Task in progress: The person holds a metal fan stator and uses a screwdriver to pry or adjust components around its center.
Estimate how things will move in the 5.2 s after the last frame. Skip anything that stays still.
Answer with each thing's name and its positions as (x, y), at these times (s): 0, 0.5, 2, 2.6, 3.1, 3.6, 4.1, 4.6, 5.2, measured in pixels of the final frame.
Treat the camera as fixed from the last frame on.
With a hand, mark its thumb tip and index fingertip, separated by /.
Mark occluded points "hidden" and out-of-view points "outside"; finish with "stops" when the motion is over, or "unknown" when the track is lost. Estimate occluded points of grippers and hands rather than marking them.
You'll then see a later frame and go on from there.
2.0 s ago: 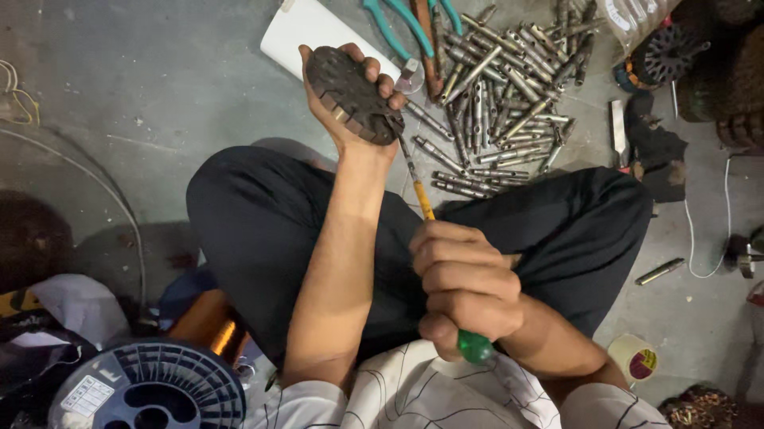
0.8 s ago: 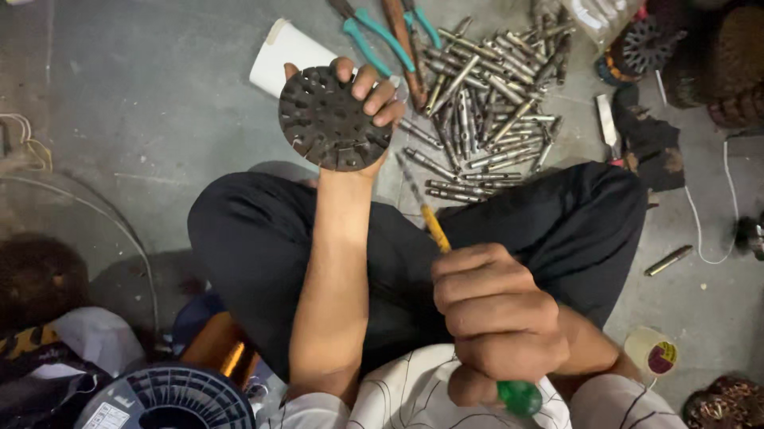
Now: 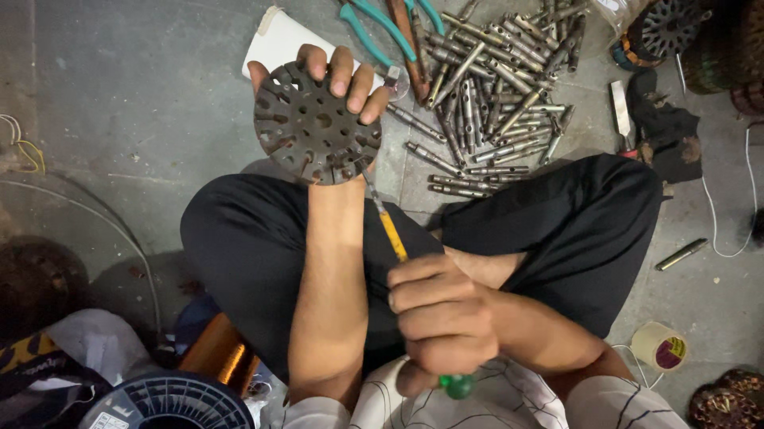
round slotted metal fan stator: (318, 123) (320, 131) (275, 155) (274, 154) (276, 149) (292, 139) (358, 144) (325, 130) (301, 120)
green-handled screwdriver with yellow sleeve: (401, 255) (384, 276) (392, 256) (402, 255) (406, 252) (399, 248) (416, 203) (442, 216) (428, 236)
left hand: (251, 61)/(314, 80) (255, 60)/(318, 89) (179, 88)/(259, 121) (171, 88)/(259, 108) (174, 83)/(259, 105) (202, 108)/(275, 90) (332, 99)/(353, 108) (239, 83)/(305, 89) (248, 71)/(316, 84)
right hand: (409, 396)/(431, 344) (349, 396)/(397, 357) (405, 305)/(386, 272) (412, 289)/(400, 263) (415, 281)/(400, 258) (412, 268)/(387, 262) (425, 217)/(419, 237) (457, 234)/(440, 250) (435, 258)/(428, 258)

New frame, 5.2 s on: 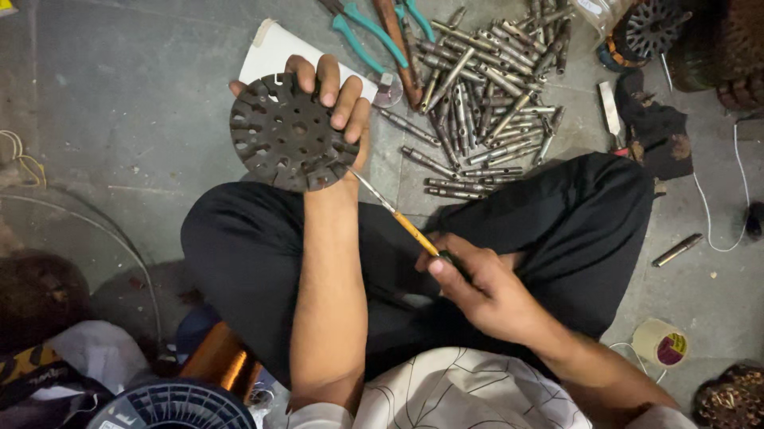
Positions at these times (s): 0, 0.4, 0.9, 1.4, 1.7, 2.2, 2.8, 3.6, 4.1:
round slotted metal fan stator: (294, 131) (292, 136) (286, 135) (288, 132) (298, 141) (309, 142) (313, 141) (315, 140) (297, 129)
green-handled screwdriver with yellow sleeve: (423, 241) (408, 227) (426, 228) (428, 224) (421, 225) (423, 225) (412, 240) (418, 231) (413, 230)
left hand: (240, 87)/(307, 96) (294, 105)/(306, 104) (251, 93)/(305, 101) (250, 68)/(313, 101) (279, 59)/(333, 113) (301, 65)/(348, 122) (302, 73)/(350, 121) (291, 77)/(344, 113) (291, 90)/(320, 102)
right hand: (430, 263)/(424, 263) (416, 253)/(410, 253) (437, 251)/(425, 251) (440, 253)/(434, 242) (435, 251)/(435, 235) (434, 244)/(440, 239) (419, 255)/(433, 271) (422, 248)/(438, 264) (424, 257)/(436, 257)

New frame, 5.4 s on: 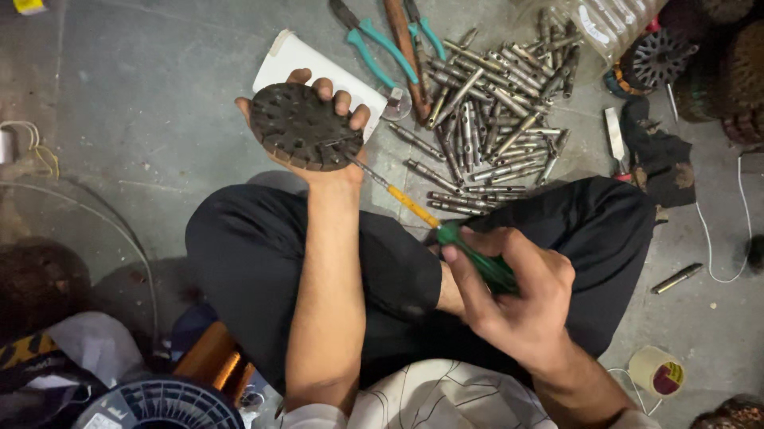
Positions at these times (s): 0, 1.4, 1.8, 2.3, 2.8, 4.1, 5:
round slotted metal fan stator: (306, 126) (300, 118) (278, 120) (282, 132) (287, 145) (295, 109) (265, 128)
green-handled screwdriver with yellow sleeve: (426, 216) (388, 224) (369, 194) (491, 148) (563, 60) (467, 53) (467, 53)
long red-handled screwdriver: (670, 89) (670, 89) (670, 89) (670, 89) (670, 89) hidden (434, 227)
left hand: (237, 107)/(300, 73) (235, 93)/(278, 66) (228, 120)/(278, 88) (241, 146)/(288, 112) (271, 125)/(291, 124) (233, 98)/(285, 68) (187, 118)/(234, 79)
right hand: (452, 247)/(474, 245) (401, 248)/(394, 235) (394, 227)/(387, 213) (497, 171)/(497, 160) (539, 138)/(613, 91) (694, 111)/(696, 95) (470, 271)/(442, 257)

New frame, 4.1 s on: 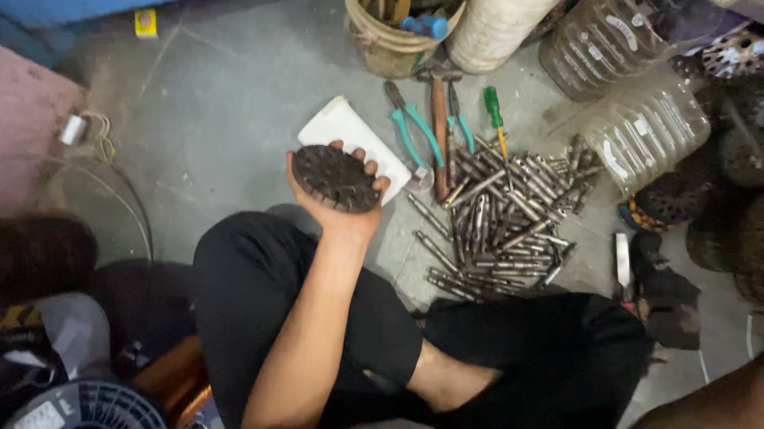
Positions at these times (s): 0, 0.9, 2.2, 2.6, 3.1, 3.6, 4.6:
round slotted metal fan stator: (335, 179) (304, 192) (312, 193) (309, 197) (316, 199) (334, 201) (338, 203)
long red-handled screwdriver: hidden (433, 319) (450, 315) (426, 331) (443, 323) (432, 313) (424, 322)
left hand: (287, 160)/(337, 146) (244, 170)/(291, 151) (255, 171)/(302, 156) (249, 168)/(300, 158) (273, 154)/(326, 166) (318, 149)/(362, 186) (325, 151)/(368, 193)
right hand: (723, 268)/(727, 252) (460, 375)/(436, 352) (481, 358)/(447, 363) (463, 371)/(426, 380) (473, 362)/(443, 362) (458, 361)/(448, 336) (453, 365)/(440, 348)

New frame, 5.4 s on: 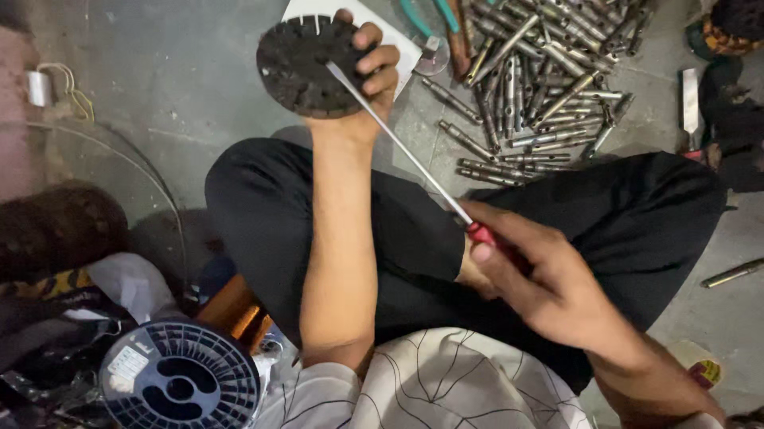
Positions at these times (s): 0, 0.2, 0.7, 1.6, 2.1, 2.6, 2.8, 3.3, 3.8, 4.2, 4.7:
round slotted metal fan stator: (315, 67) (321, 69) (333, 71) (332, 70) (335, 70) (333, 73) (330, 72) (319, 74) (350, 110) (322, 87) (327, 90)
long red-handled screwdriver: (439, 191) (442, 196) (453, 188) (445, 189) (442, 188) (419, 204) (413, 191) (409, 206) (463, 115) (439, 210) (430, 217)
left hand: (295, 40)/(341, 19) (280, 40)/(343, 21) (279, 33)/(349, 29) (278, 26)/(348, 23) (278, 23)/(353, 18) (281, 13)/(337, 28) (273, 16)/(333, 28) (267, 20)/(322, 28) (285, 47)/(344, 67) (245, 54)/(311, 34) (256, 37)/(313, 41)
right hand: (474, 250)/(457, 205) (485, 244)/(459, 193) (501, 226)/(464, 184) (488, 233)/(461, 189) (483, 233)/(459, 190) (449, 249)/(435, 207) (454, 251)/(438, 211) (448, 248)/(428, 261) (471, 201)/(459, 178) (470, 259)/(463, 226) (472, 271)/(461, 233)

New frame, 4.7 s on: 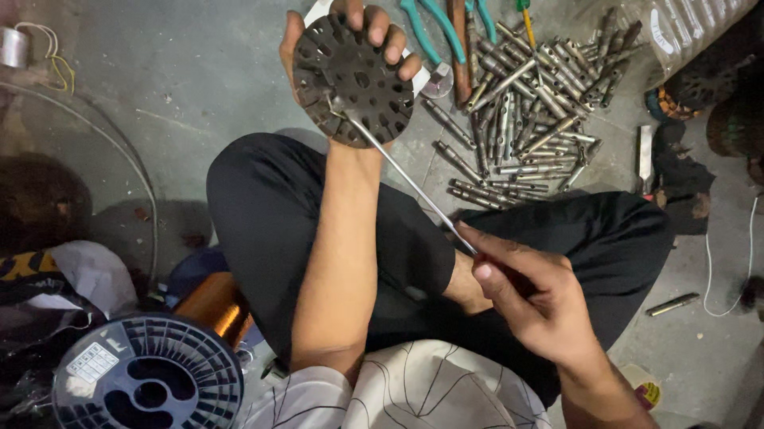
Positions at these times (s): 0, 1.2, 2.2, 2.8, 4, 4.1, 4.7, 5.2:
round slotted metal fan stator: (353, 80) (355, 92) (389, 80) (425, 99) (387, 74) (388, 75) (382, 77) (356, 56)
long red-handled screwdriver: (439, 214) (434, 222) (450, 183) (425, 221) (455, 186) (448, 183) (445, 193) (486, 180)
left hand: (288, 16)/(350, 28) (291, 27)/(355, 47) (351, 13)/(395, 36) (403, 19)/(444, 59) (348, 2)/(396, 24) (346, 3)/(396, 25) (343, 16)/(370, 18) outside/(347, 8)
right hand: (477, 268)/(469, 232) (472, 259)/(457, 276) (465, 221)/(485, 225) (441, 256)/(444, 281) (470, 225)/(486, 220) (463, 225)/(478, 222) (461, 234)/(471, 230) (507, 237)/(527, 223)

